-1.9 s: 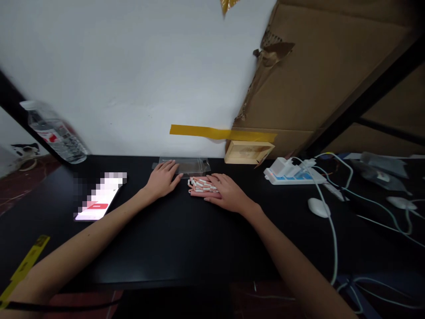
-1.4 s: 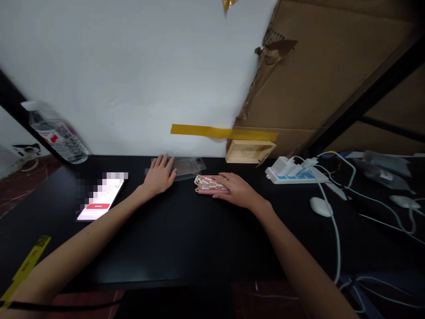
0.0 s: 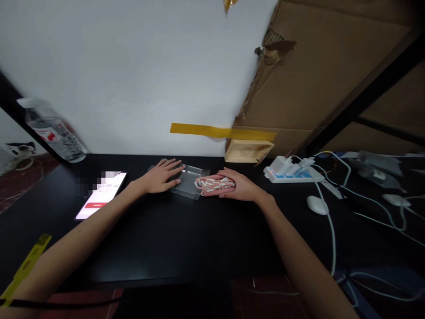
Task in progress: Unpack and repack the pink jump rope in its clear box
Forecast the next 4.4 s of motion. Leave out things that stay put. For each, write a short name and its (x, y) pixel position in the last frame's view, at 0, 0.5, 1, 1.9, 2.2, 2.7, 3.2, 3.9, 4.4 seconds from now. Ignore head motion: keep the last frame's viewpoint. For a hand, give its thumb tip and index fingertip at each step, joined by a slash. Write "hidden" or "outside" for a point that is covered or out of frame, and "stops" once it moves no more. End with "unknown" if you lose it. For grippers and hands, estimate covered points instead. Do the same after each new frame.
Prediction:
pink jump rope: (216, 184) (213, 180) (208, 181) (212, 182) (208, 182) (204, 182) (203, 181) (197, 185) (194, 183)
left hand: (179, 181)/(185, 167) (187, 183)/(189, 169) (188, 183)/(189, 169) (188, 184)/(188, 169) (187, 183)/(189, 169) (188, 187)/(188, 169) (186, 196)/(188, 167) (188, 199)/(190, 170) (192, 199)/(192, 170)
right hand: (220, 196)/(217, 173) (215, 190)/(215, 169) (214, 185)/(211, 170) (233, 194)/(227, 168) (224, 194)/(221, 169) (223, 192)/(220, 173) (219, 198)/(216, 170) (211, 197)/(209, 174) (205, 195)/(205, 172)

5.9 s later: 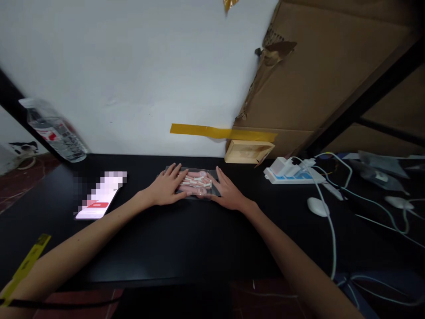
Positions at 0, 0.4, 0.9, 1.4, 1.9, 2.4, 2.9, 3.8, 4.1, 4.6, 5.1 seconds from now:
clear plastic box: (187, 183) (187, 182) (188, 183) (188, 183) (188, 183) (188, 182) (188, 181) (188, 181) (188, 180) (190, 186) (202, 184)
left hand: (189, 193)/(188, 170) (191, 194)/(188, 171) (192, 193)/(187, 171) (192, 193)/(187, 170) (191, 193)/(187, 171) (193, 198)/(188, 170) (192, 195)/(188, 171) (193, 195)/(187, 171) (191, 193)/(187, 171) (182, 177)/(180, 177) (184, 192)/(187, 173)
right hand: (204, 196)/(207, 173) (208, 189)/(207, 175) (216, 182)/(214, 172) (218, 194)/(213, 177) (224, 179)/(216, 172) (212, 189)/(205, 180) (215, 183)/(212, 180) (205, 197)/(207, 177) (206, 196)/(208, 177) (212, 186)/(210, 178) (217, 188)/(212, 173)

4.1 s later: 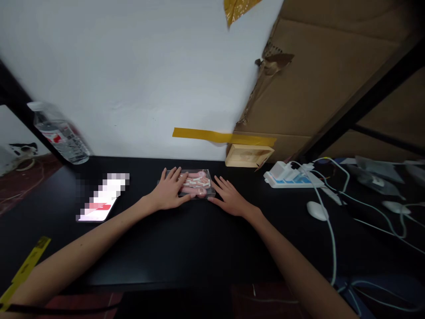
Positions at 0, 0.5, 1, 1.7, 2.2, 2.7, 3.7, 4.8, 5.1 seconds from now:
clear plastic box: (189, 183) (191, 190) (203, 187) (201, 188) (201, 188) (201, 188) (201, 188) (199, 188) (195, 190)
left hand: (193, 196)/(188, 174) (184, 180)/(182, 181) (185, 195)/(188, 176) (185, 191)/(186, 177) stops
right hand: (207, 199)/(209, 180) (213, 189)/(211, 181) (218, 191)/(213, 177) (217, 191)/(213, 177) (216, 192)/(213, 178) (216, 191)/(213, 178) (216, 191)/(213, 177) (215, 192)/(213, 179) (212, 194)/(216, 174)

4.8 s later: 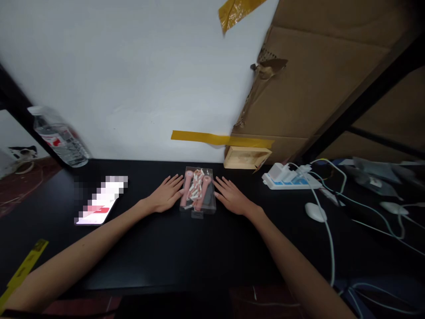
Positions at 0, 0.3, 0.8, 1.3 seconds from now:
clear plastic box: (198, 190) (194, 192) (188, 191) (183, 190)
left hand: (184, 191)/(187, 181) (184, 192)/(188, 181) (180, 179)/(186, 175) (187, 205)/(191, 178)
right hand: (214, 194)/(212, 181) (211, 196)/(214, 176) (211, 195)/(207, 184) (207, 208)/(205, 187)

